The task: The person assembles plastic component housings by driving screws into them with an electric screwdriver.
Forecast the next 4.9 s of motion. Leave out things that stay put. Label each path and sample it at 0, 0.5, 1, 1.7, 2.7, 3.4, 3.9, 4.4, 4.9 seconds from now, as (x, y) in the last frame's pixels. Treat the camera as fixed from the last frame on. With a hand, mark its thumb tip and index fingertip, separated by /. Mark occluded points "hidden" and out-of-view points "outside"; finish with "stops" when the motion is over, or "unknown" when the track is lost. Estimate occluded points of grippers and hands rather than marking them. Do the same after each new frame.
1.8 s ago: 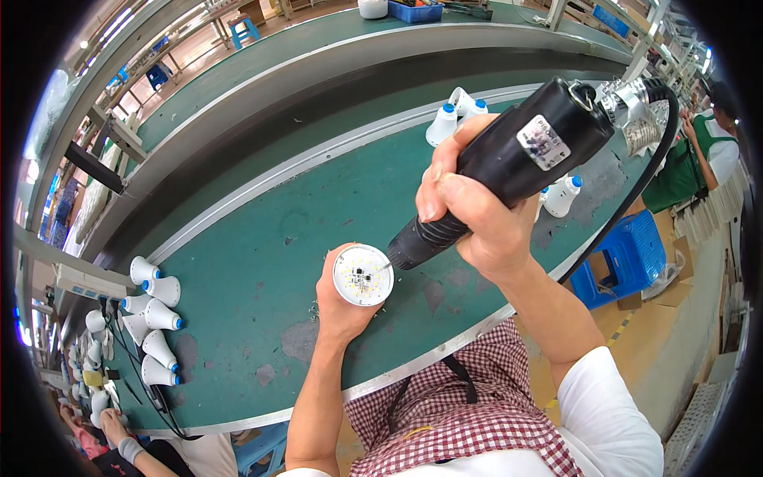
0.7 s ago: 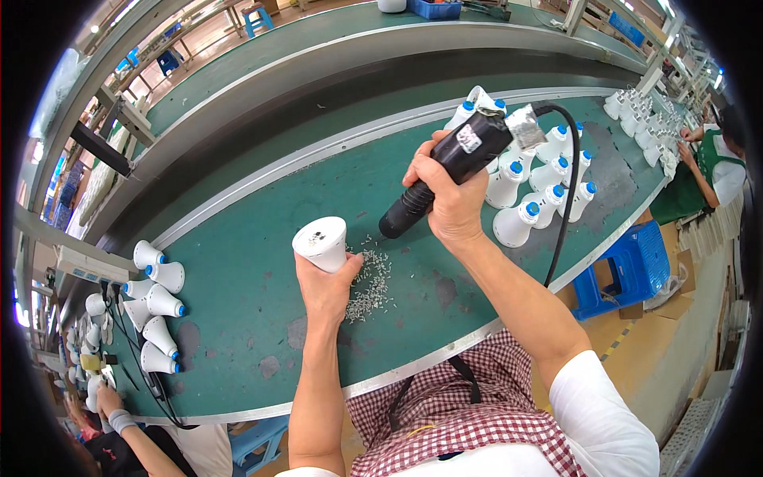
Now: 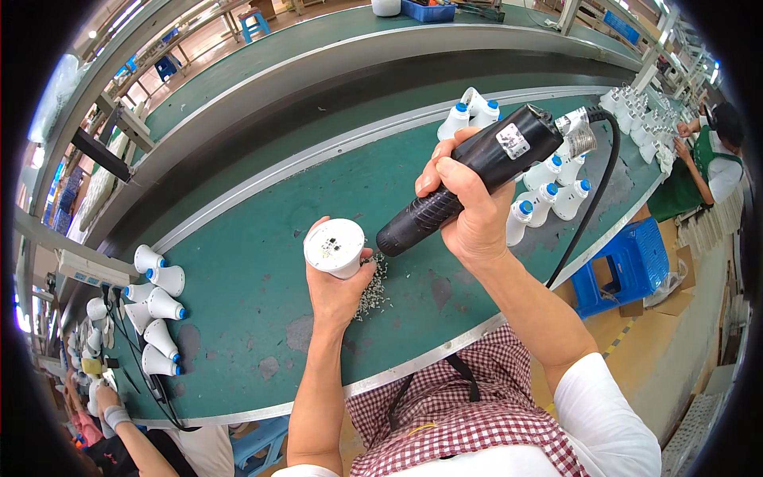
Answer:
left hand: (372, 263)/(332, 221) (369, 263)/(332, 223) (389, 272)/(357, 233) (387, 274)/(364, 237) (393, 288)/(381, 245) (394, 290)/(384, 250) (379, 277)/(367, 249) (387, 277)/(361, 230) (397, 279)/(360, 222)
right hand: (444, 163)/(452, 136) (437, 170)/(449, 140) (514, 133)/(524, 104) (463, 145)/(476, 105) (402, 153)/(406, 112) (399, 138)/(398, 100) (469, 183)/(475, 162) (489, 176)/(497, 156) (504, 169)/(507, 153)

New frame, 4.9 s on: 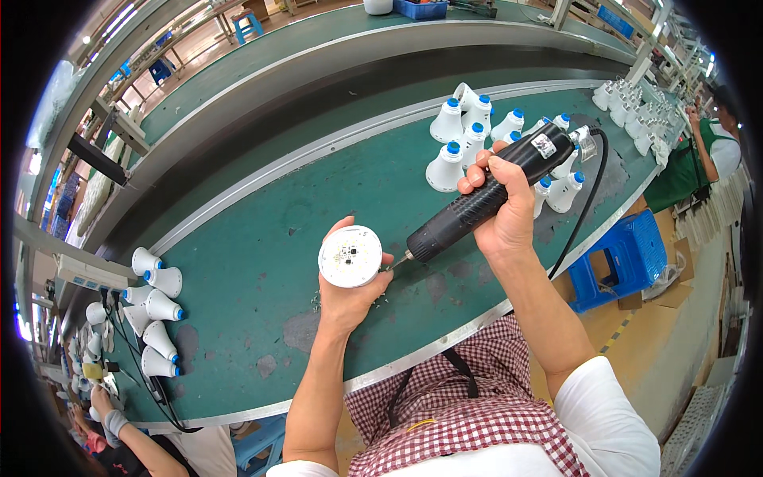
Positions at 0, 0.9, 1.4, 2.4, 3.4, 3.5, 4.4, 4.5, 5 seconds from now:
white bulb housing with blue tip: (166, 280) (166, 280) (166, 280) (166, 280) (166, 280) (166, 280) (156, 277) (159, 284) (177, 246)
left hand: (391, 275)/(353, 219) (393, 274)/(359, 228) (406, 283)/(369, 230) (403, 296)/(385, 244) (396, 260)/(368, 217) (386, 216)/(356, 182) (171, 271)/(162, 248) (163, 277)/(158, 263) (200, 261)/(184, 239)
right hand: (495, 161)/(497, 146) (490, 174)/(491, 152) (546, 137)/(547, 115) (480, 142)/(486, 106) (590, 154)/(578, 133) (594, 182)/(587, 161) (572, 200)/(564, 169) (539, 187)/(531, 155) (407, 159)/(425, 133)

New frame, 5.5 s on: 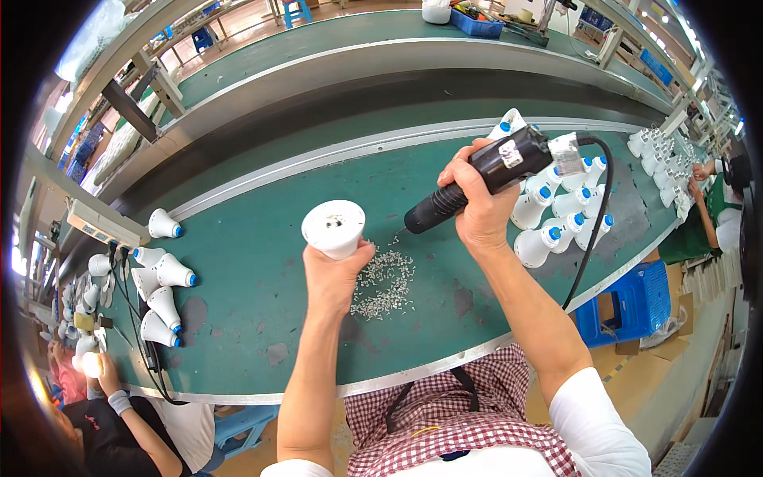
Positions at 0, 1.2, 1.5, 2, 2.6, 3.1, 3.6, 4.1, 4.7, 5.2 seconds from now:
white bulb housing with blue tip: (333, 229) (359, 235) (368, 239) (375, 244) (377, 243) (385, 250) (392, 252) (399, 258) (406, 261) (401, 242)
left hand: (370, 249)/(356, 232) (388, 251)/(374, 234) (390, 252)/(376, 236) (388, 254)/(372, 236) (391, 253)/(376, 238) (396, 260)/(377, 237) (396, 256)/(378, 234) (395, 256)/(376, 236) (403, 264)/(387, 241) (413, 263)/(366, 213)
right hand: (453, 164)/(470, 145) (483, 170)/(492, 147) (482, 174)/(494, 148) (479, 179)/(492, 153) (475, 181)/(491, 153) (565, 175)/(574, 152) (545, 185)/(560, 148) (528, 190)/(542, 152) (507, 199)/(520, 163) (545, 158)/(549, 140)

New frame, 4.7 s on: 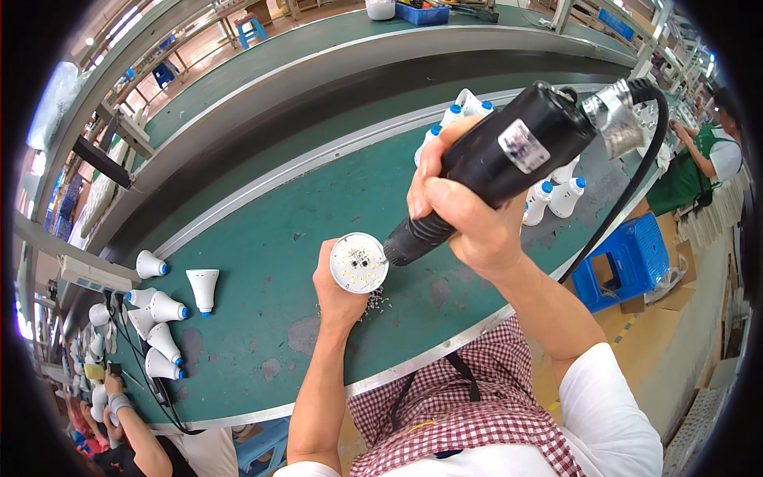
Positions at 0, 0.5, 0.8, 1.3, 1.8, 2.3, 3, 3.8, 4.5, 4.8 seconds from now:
white bulb housing with blue tip: (359, 262) (345, 246) (345, 248) (336, 262) (326, 271) (332, 267) (316, 250) (328, 247) stops
left hand: (374, 264)/(353, 244) (379, 262)/(329, 220) (356, 252)/(340, 226) (338, 280)/(342, 220) (298, 269)/(346, 224) (296, 239)/(347, 227) (346, 249)/(312, 223) (366, 261)/(309, 212) (365, 261)/(313, 213) (366, 262)/(317, 214)
right hand: (440, 183)/(448, 143) (487, 132)/(493, 112) (473, 143)/(477, 126) (466, 155)/(469, 136) (461, 163)/(462, 142) (458, 187)/(463, 170) (422, 172)/(435, 149) (449, 154)/(460, 131) (446, 161)/(455, 139) (443, 163)/(454, 136)

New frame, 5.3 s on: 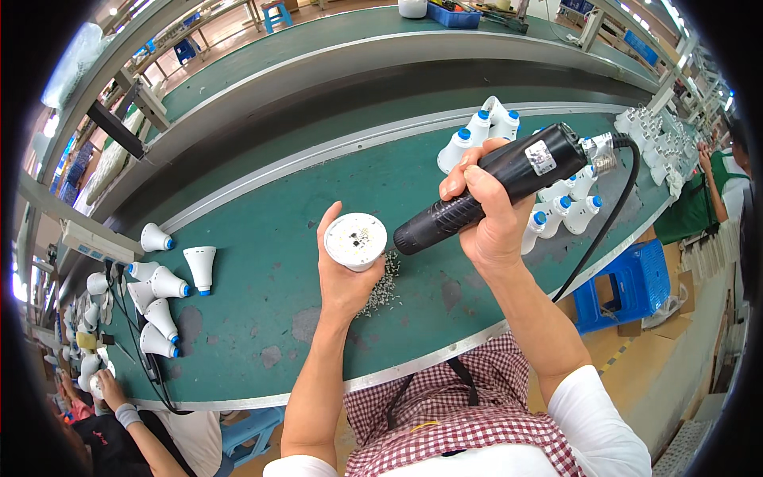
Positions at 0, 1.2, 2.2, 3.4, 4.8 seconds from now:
white bulb housing with blue tip: (355, 241) (378, 257) (343, 243) (345, 246) (380, 267)
left hand: (382, 258)/(339, 205) (393, 262)/(368, 220) (385, 258)/(347, 209) (364, 248)/(362, 229) (400, 274)/(378, 234)
right hand: (469, 172)/(484, 142) (501, 145)/(512, 115) (492, 157)/(502, 124) (483, 243)/(537, 196) (451, 198)/(471, 146)

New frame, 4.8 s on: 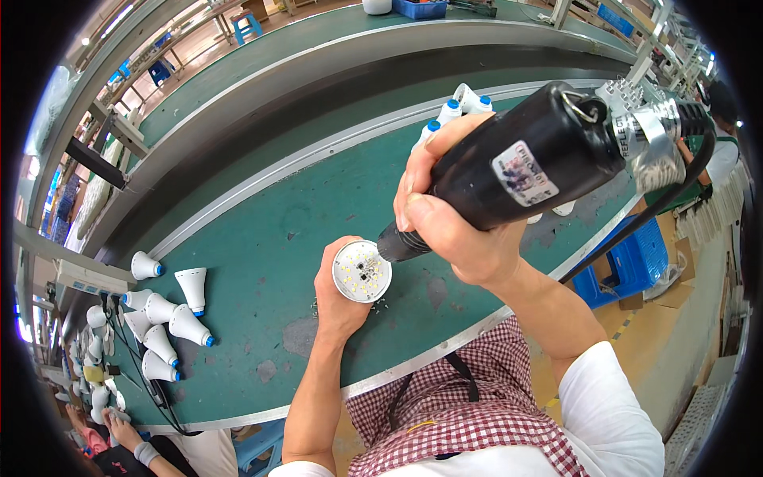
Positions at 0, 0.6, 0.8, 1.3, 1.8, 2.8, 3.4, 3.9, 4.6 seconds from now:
white bulb housing with blue tip: (361, 272) (304, 248) (309, 246) (303, 246) (312, 248) (323, 249) (353, 260) (361, 266) (372, 274)
left hand: (382, 277)/(356, 239) (340, 250)/(302, 235) (337, 248)/(304, 235) (344, 256)/(301, 226) (355, 259)/(303, 219) (357, 261)/(314, 222) (375, 266)/(343, 231) (373, 268)/(353, 240) (382, 281)/(366, 249)
right hand: (407, 202)/(423, 143) (421, 152)/(436, 118) (400, 173)/(415, 143) (410, 160)/(424, 135) (442, 155)/(453, 130) (424, 166)/(435, 131) (507, 129)/(522, 91) (451, 148)/(467, 95) (384, 186)/(394, 124)

